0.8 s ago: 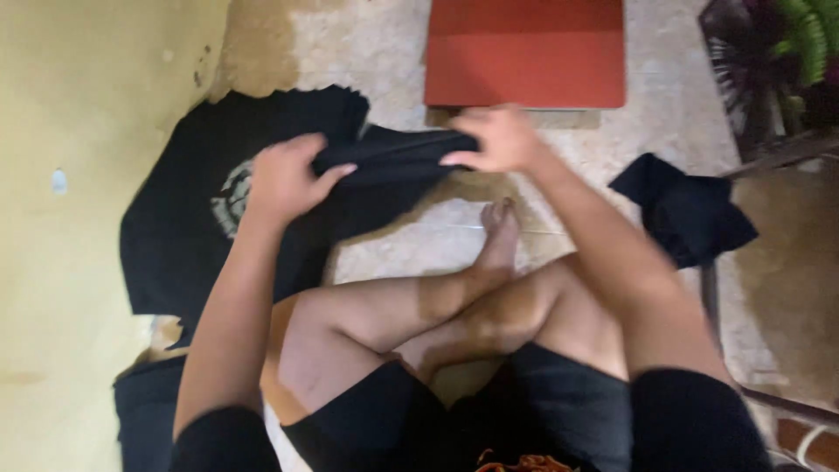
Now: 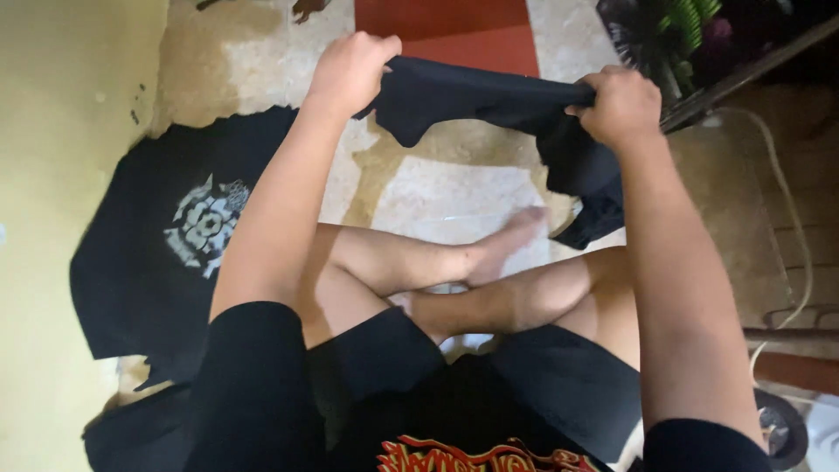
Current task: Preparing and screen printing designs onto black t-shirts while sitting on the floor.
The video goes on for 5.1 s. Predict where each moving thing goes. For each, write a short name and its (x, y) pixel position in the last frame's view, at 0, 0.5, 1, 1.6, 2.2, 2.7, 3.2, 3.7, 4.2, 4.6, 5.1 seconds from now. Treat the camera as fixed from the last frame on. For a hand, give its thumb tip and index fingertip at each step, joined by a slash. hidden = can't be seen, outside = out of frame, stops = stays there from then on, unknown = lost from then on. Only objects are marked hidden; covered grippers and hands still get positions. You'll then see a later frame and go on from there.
black t-shirt panel with white flower print: (482, 100) (485, 152) (456, 201) (446, 221) (449, 235) (447, 233) (446, 233) (447, 197) (456, 164) (452, 176) (450, 132)
left hand: (371, 65)/(378, 56) (334, 163)/(363, 132) (442, 213)/(439, 190) (435, 236)/(418, 197) (388, 200)/(380, 202) (361, 184)/(361, 176) (356, 185)/(356, 177) (345, 180)/(345, 172) (333, 156)/(330, 146) (333, 177)/(331, 172) (317, 102)/(347, 99)
right hand: (573, 106)/(584, 88) (642, 183)/(603, 147) (481, 206)/(489, 193) (461, 204)/(486, 170) (504, 203)/(509, 203) (518, 195)/(523, 172) (552, 187)/(543, 175) (554, 180)/(545, 155) (579, 160)/(580, 140) (580, 185)/(574, 188) (584, 69)/(596, 41)

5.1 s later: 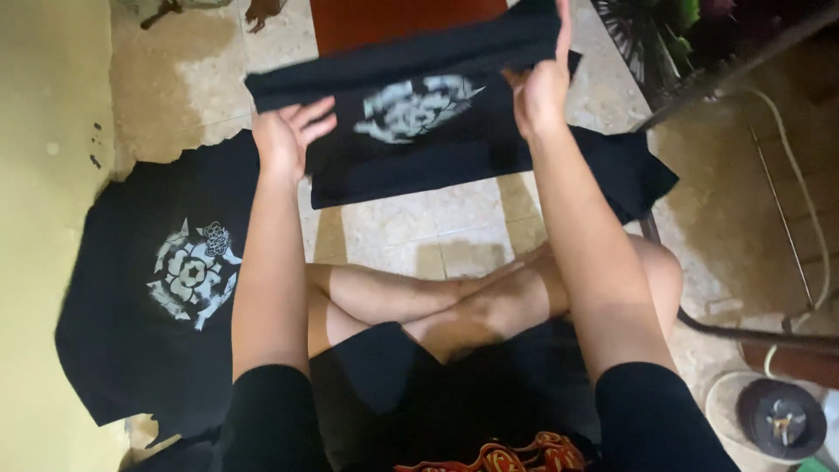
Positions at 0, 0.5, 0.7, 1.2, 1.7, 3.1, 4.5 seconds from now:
black t-shirt panel with white flower print: (419, 115) (412, 83) (421, 97) (412, 40) (421, 60) (402, 52) (397, 62)
left hand: (276, 105)/(308, 98) (278, 52)/(273, 35) (308, 43)/(300, 34) (308, 91)/(312, 108) (307, 153)/(293, 147) (369, 130)/(368, 106) (359, 112)/(346, 88)
right hand: (547, 28)/outside outside outside (516, 26)/(523, 41) (551, 91)/(565, 90) (423, 113)/(416, 92) (444, 81)/(457, 58)

